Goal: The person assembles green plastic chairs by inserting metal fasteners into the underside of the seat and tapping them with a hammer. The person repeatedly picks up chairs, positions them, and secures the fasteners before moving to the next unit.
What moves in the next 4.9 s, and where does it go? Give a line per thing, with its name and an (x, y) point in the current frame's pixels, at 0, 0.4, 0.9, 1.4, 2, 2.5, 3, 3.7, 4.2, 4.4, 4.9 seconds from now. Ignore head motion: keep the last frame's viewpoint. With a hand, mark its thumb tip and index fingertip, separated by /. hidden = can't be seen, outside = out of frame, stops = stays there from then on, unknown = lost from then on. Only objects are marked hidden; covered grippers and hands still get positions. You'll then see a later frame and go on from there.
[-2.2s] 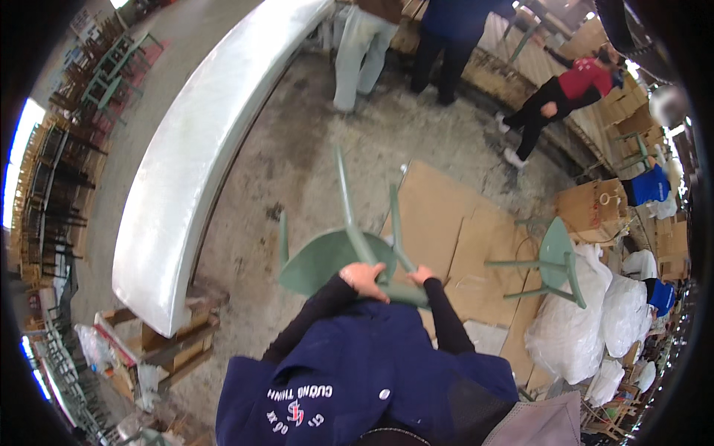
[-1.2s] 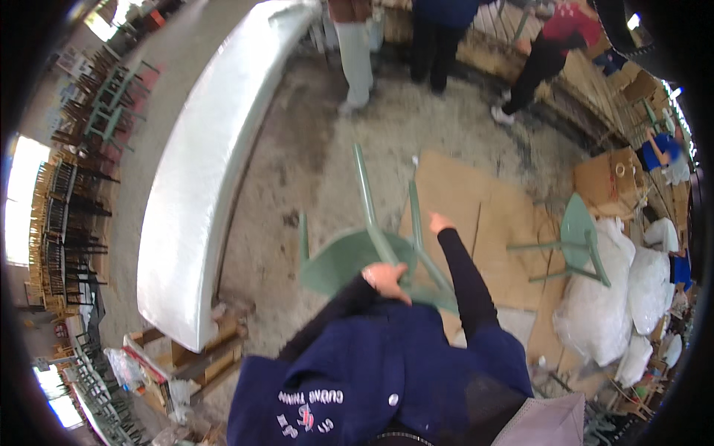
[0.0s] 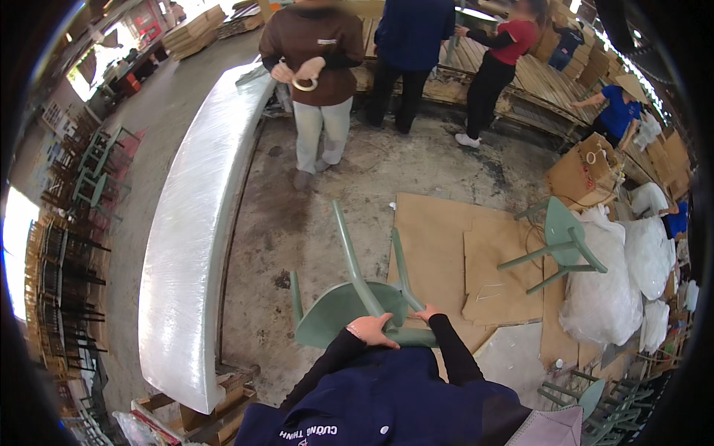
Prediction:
green chair: (357, 310) (358, 307) (366, 302) (408, 316) (372, 307) (368, 303) (363, 302) stops
left hand: (398, 348)/(391, 316) (399, 346)/(391, 312) (398, 346)/(391, 312) (390, 346)/(387, 313) (385, 346)/(376, 313) (387, 342)/(379, 309) (392, 342)/(381, 308) stops
right hand: (415, 316)/(424, 312) (416, 312)/(425, 307) (416, 310)/(426, 304) (531, 364)/(530, 365) (455, 297)/(464, 286) (409, 313)/(423, 297) (417, 321)/(425, 307) stops

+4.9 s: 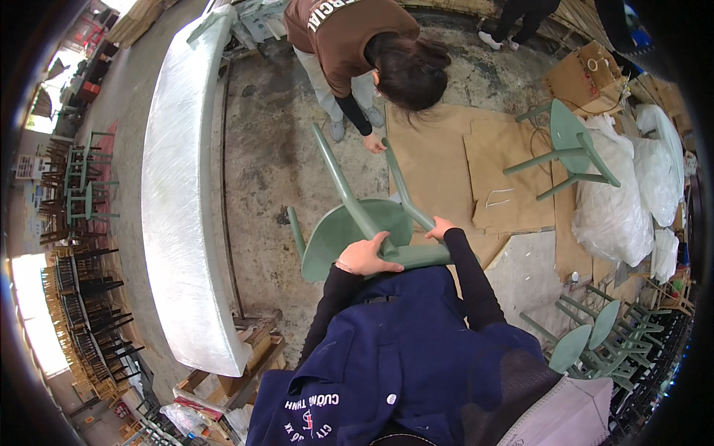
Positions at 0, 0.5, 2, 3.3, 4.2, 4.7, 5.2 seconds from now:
green chair: (359, 229) (358, 230) (352, 233) (339, 244) (322, 242) (369, 267) (466, 270)
left hand: (401, 272)/(383, 234) (404, 271)/(386, 234) (405, 267)/(388, 233) (351, 271)/(342, 261) (278, 258)/(296, 255) (326, 280)/(344, 278) (445, 263)/(461, 272)
right hand: (425, 238)/(433, 223) (427, 239)/(435, 225) (427, 234)/(437, 223) (422, 269)/(411, 249) (357, 288)/(354, 261) (410, 302)/(408, 277) (482, 316)/(492, 294)

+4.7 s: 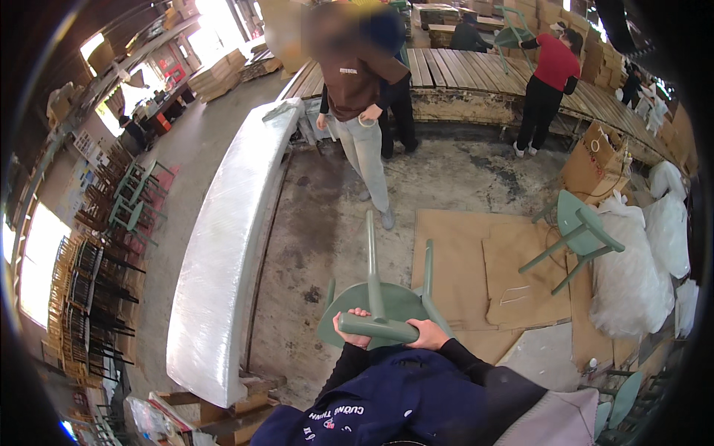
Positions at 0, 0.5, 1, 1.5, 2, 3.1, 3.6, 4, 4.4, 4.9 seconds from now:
green chair: (374, 310) (462, 324) (499, 339) (508, 334) (531, 330) (515, 387) stops
left hand: (336, 313)/(351, 314) (438, 312)/(451, 320) (507, 330)/(515, 341) (499, 311)/(497, 319) (398, 366)/(387, 368) (448, 310)/(440, 308) (212, 364)/(212, 369) (211, 350)/(213, 352) (285, 310)/(287, 310) (233, 284)/(246, 280)
right hand: (404, 346)/(406, 326) (474, 368)/(485, 349) (499, 394)/(514, 384) (527, 377)/(537, 373) (572, 357)/(573, 354) (478, 199)/(474, 197) outside outside/(313, 444) (233, 378)/(226, 378) (219, 235)/(222, 236)

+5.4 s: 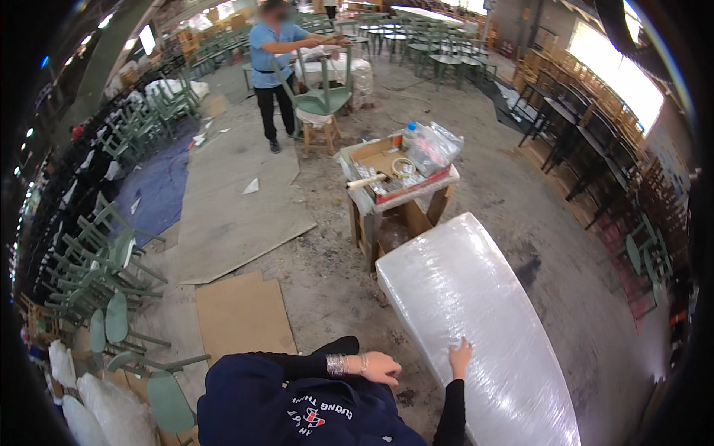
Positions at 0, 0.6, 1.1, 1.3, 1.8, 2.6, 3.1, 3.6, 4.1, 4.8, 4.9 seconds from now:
left hand: (394, 387)/(389, 379) (394, 299)/(390, 291) (351, 297)/(347, 304) (341, 310)/(338, 317) (359, 301)/(354, 306) (358, 293)/(355, 299) stops
right hand: (449, 349)/(465, 340) (408, 339)/(431, 328) (413, 343)/(430, 329) (418, 340)/(438, 328) (425, 346)/(431, 344) (422, 347)/(427, 346) (420, 346)/(424, 346) (422, 348)/(425, 348) (420, 346)/(422, 348) stops

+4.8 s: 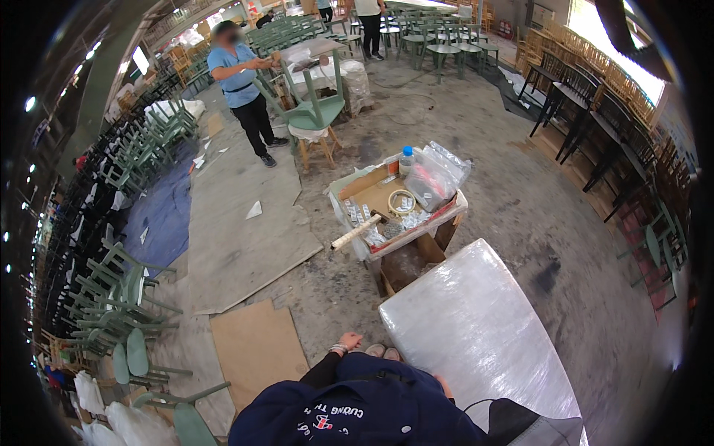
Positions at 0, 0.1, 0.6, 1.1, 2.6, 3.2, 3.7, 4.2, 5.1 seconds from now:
green chair: (314, 109) (314, 109) (314, 109) (314, 109) (314, 109) (314, 109) (314, 109) (314, 109) (210, 212)
left hand: (362, 335)/(361, 339) (361, 335)/(360, 341) (343, 353)/(344, 357) (324, 368)/(325, 371) (277, 427)/(281, 428) (265, 397)/(273, 397) (212, 301)/(215, 303) (200, 201)/(199, 196) (204, 178)/(205, 168)
right hand: (428, 380)/(429, 381) (427, 380)/(429, 381) (423, 385)/(422, 382) (422, 381)/(422, 381) (330, 356)/(334, 358) (346, 371)/(351, 373) (244, 284)/(250, 285) (276, 340)/(278, 343) (212, 344)/(217, 349)

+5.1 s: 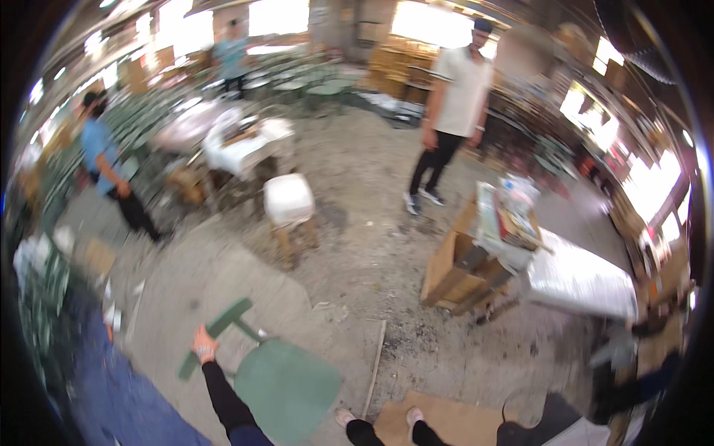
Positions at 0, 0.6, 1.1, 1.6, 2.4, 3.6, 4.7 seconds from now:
green chair: (279, 381) (307, 408) (353, 436) (359, 442) outside outside (484, 407)
left hand: (218, 345)/(203, 328) (248, 388)/(238, 379) outside outside outside outside outside
right hand: (489, 438)/(489, 437) (481, 411)/(481, 412) (432, 393)/(428, 395) (416, 407)/(404, 417) (418, 437)/(419, 441) (386, 431)/(388, 423) (549, 422)/(551, 425)

